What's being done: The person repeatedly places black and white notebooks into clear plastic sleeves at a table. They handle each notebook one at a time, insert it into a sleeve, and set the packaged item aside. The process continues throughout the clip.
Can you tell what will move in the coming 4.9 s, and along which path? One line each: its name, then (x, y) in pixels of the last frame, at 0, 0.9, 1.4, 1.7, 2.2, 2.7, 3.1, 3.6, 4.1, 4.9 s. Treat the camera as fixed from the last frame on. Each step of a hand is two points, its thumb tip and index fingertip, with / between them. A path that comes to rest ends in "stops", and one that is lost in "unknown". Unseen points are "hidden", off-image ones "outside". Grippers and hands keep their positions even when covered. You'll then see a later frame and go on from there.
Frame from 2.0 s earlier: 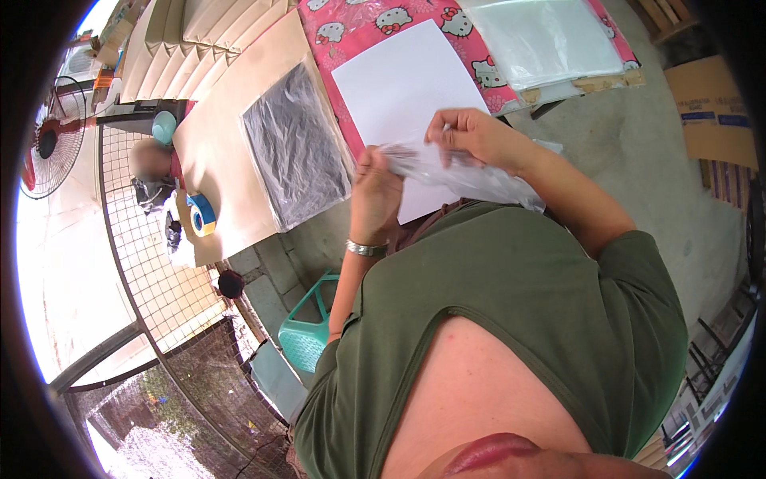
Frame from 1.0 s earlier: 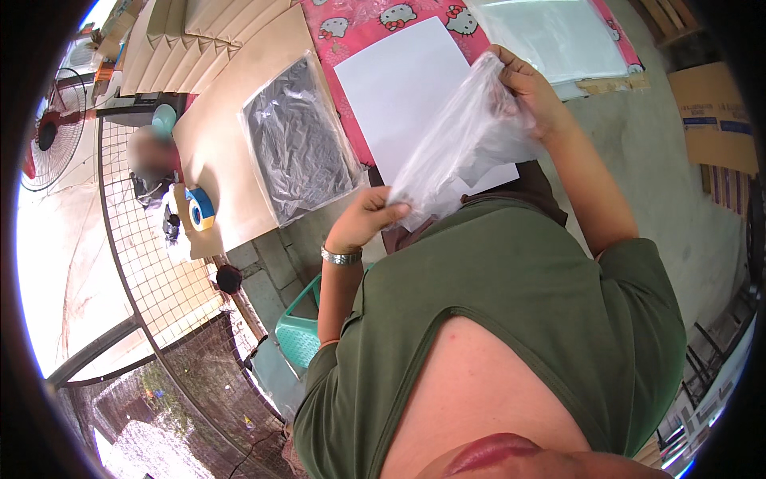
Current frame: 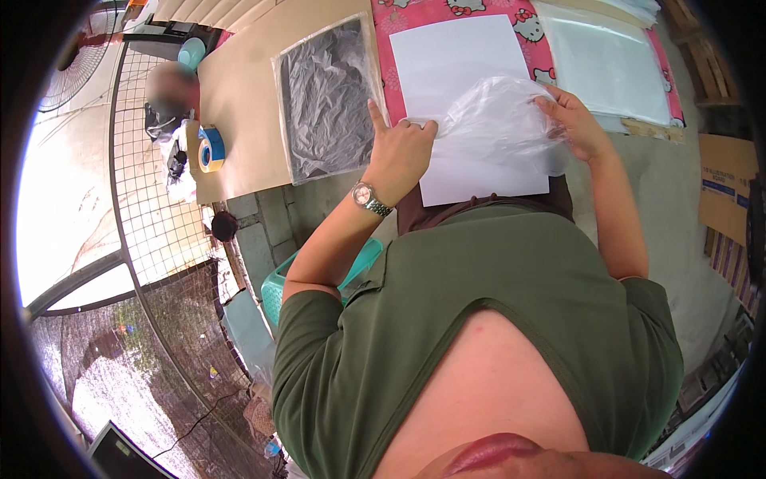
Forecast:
clear plastic sleeve: (493, 126) (462, 57) (446, 38) (445, 19) (508, 173) (512, 258) (482, 278) (474, 272) (480, 281) (470, 116)
black and white board: (467, 90) (467, 90) (486, 94) (513, 73) (498, 139) (518, 246) (499, 275) (490, 274) (494, 279) (481, 118)
left hand: (418, 138)/(422, 136) (389, 63)/(386, 61) (389, 43)/(392, 47) (369, 25)/(373, 35) (246, 150)/(255, 149) (352, 216)/(346, 222) (393, 186)/(392, 190) (399, 173)/(405, 172) (392, 197)/(396, 179) (432, 179)/(433, 174)
right hand: (539, 99)/(527, 93) (514, 32)/(508, 19) (501, 21)/(496, 13) outside (677, 107)/(641, 56) (597, 215)/(575, 172) (561, 173)/(546, 156) (554, 158)/(547, 148) (566, 201)/(553, 151) (528, 160)/(520, 152)

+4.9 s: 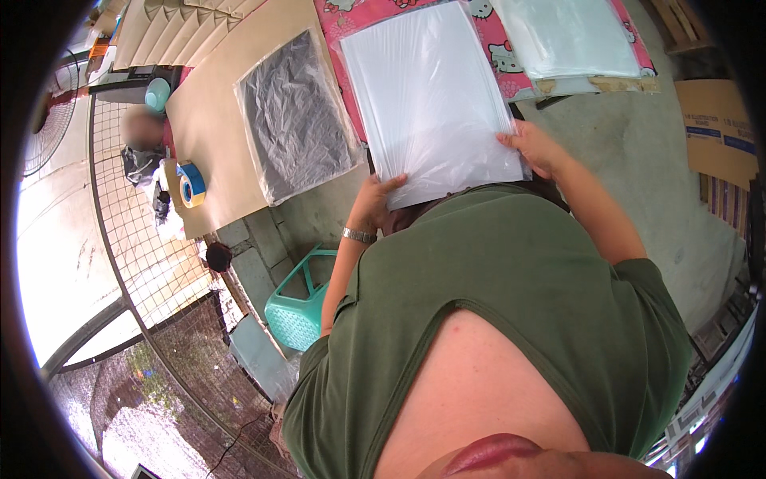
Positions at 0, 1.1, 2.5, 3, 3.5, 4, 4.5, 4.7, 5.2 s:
black board in plastic sleeve: (296, 117) (296, 117) (435, 84) (442, 94) (361, 68) (417, 98) (416, 113) (447, 180) (435, 73)
left hand: (404, 176)/(405, 171) (266, 179)/(253, 201) (380, 161)/(383, 159) (401, 176)/(384, 187) (288, 130)/(293, 108) (325, 176)/(280, 139) (384, 162)/(371, 144) (398, 168)/(401, 158) (253, 51)/(260, 28)
right hand: (498, 138)/(489, 131) (520, 165)/(522, 164) (514, 148)/(509, 159) (505, 146)/(502, 144) (497, 147)/(494, 135) (563, 133)/(557, 48) (489, 133)/(487, 94) (492, 140)/(481, 122) (553, 29)/(525, 26)

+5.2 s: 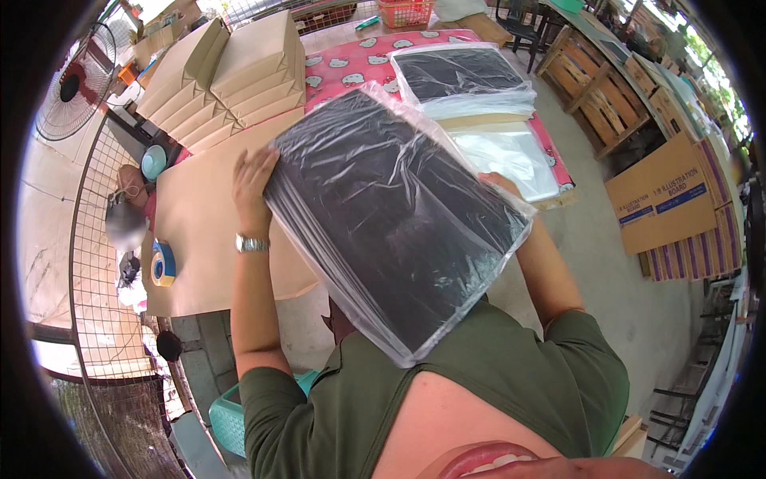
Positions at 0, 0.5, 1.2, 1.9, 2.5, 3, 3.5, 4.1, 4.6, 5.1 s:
black board in plastic sleeve: (393, 216) (384, 176) (457, 64) (456, 72) stops
left hand: (268, 170)/(278, 154) (291, 200)/(265, 193) (317, 218)/(298, 213) unknown
right hand: (476, 177)/(458, 176) (449, 165)/(435, 150) (456, 80)/(463, 78) (445, 85)/(447, 89) (453, 178)/(460, 164) (471, 201)/(477, 185) (508, 155)/(519, 152) (473, 196)/(479, 189) (486, 187)/(487, 185) (487, 185)/(483, 181)

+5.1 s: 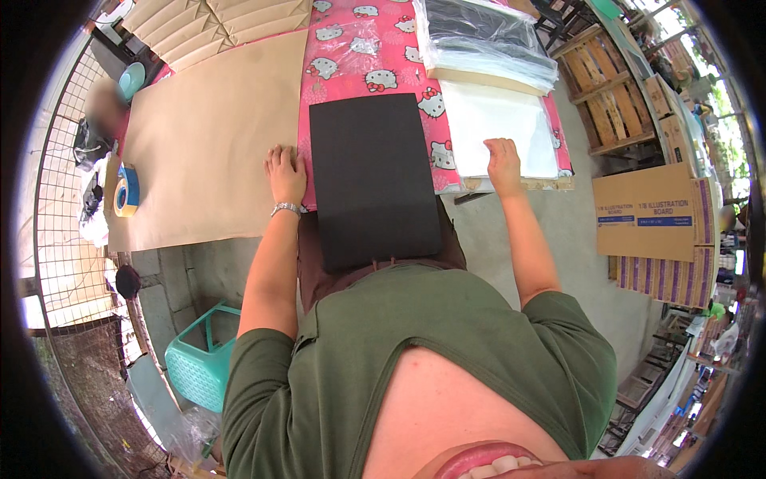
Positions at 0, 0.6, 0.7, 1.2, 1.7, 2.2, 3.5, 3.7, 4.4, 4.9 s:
clear plastic sleeve: (498, 129) (481, 232) (468, 245) (428, 235) (419, 221) (406, 227) (440, 182) (439, 189) (373, 278) (355, 252)
left hand: (299, 156)/(288, 147) (390, 229)/(390, 202) (388, 224)/(389, 209) (390, 200)/(386, 184) (384, 198)/(380, 194) (358, 203)/(364, 218) (346, 230)/(344, 227) (311, 207)/(309, 203) (391, 261)/(388, 214) (321, 189)/(333, 195)
right hand: (491, 148)/(489, 143) (395, 234)/(395, 233) (396, 209)/(395, 207) (413, 184)/(408, 174) (419, 173)/(414, 171) (471, 201)/(451, 196) (525, 121)/(513, 113) (494, 127)/(480, 130) (398, 238)/(386, 232) (419, 187)/(409, 194)

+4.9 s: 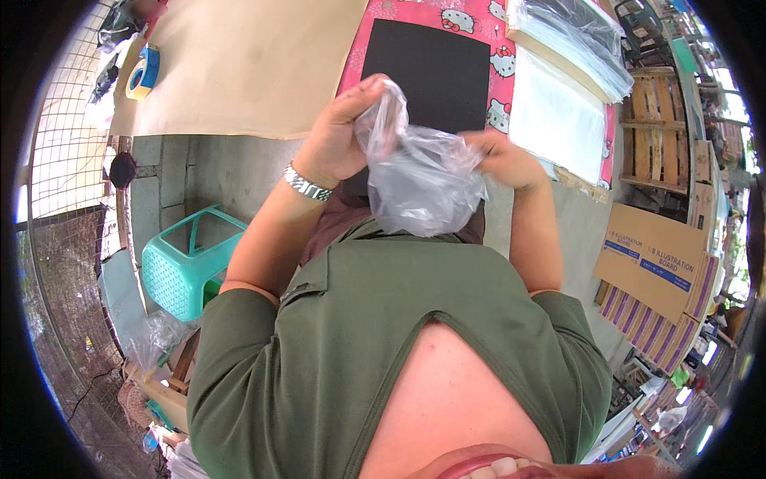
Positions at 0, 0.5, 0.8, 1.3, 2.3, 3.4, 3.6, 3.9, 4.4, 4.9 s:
clear plastic sleeve: (419, 174) (398, 121) (443, 125) (438, 111) (430, 47) (522, 118) (486, 256) (462, 333) (433, 283) (411, 243)
black and white board: (431, 86) (431, 86) (431, 86) (431, 86) (416, 124) (521, 125) (503, 240) (469, 280) (443, 259) (412, 243)
left hand: (380, 94)/(392, 106) (354, 64)/(374, 75) (383, 127)/(392, 127) (358, 112)/(373, 102) (368, 31)/(372, 29) (277, 35)/(270, 62) (258, 163)/(257, 185) (262, 319)/(264, 295) (308, 226)/(327, 209) (331, 155)/(341, 147)
right hand: (480, 135)/(466, 138) (476, 136)/(466, 123) (507, 92)/(495, 90) (503, 74)/(486, 73) (490, 57)/(489, 45) (659, 156)/(661, 102) (636, 264)/(659, 220) (600, 319)/(597, 296) (544, 261)/(517, 226) (488, 183)/(476, 170)

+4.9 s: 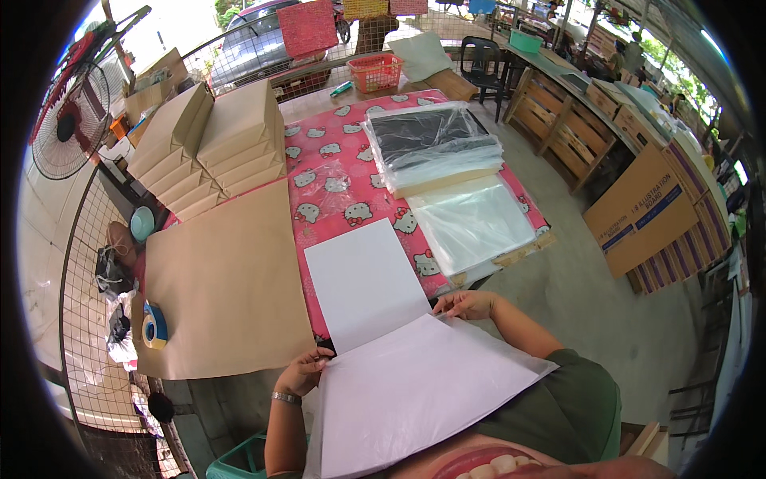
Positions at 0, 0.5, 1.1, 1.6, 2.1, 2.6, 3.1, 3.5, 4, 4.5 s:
left hand: (327, 363)/(331, 355) (325, 355)/(327, 349) (326, 357)/(331, 349) (322, 356)/(333, 350) (324, 351)/(337, 355) (330, 354)/(337, 353) (333, 354)/(336, 346) (334, 354)/(338, 347) (327, 362)/(321, 354) (348, 383)/(354, 370)
right hand: (448, 316)/(436, 313) (439, 311)/(434, 309) (436, 312)/(429, 309) (434, 314)/(427, 311) (434, 315)/(427, 311) (435, 315)/(427, 311) (434, 316)/(426, 312) (434, 315)/(426, 312) (439, 317)/(434, 309) (448, 348)/(435, 341)

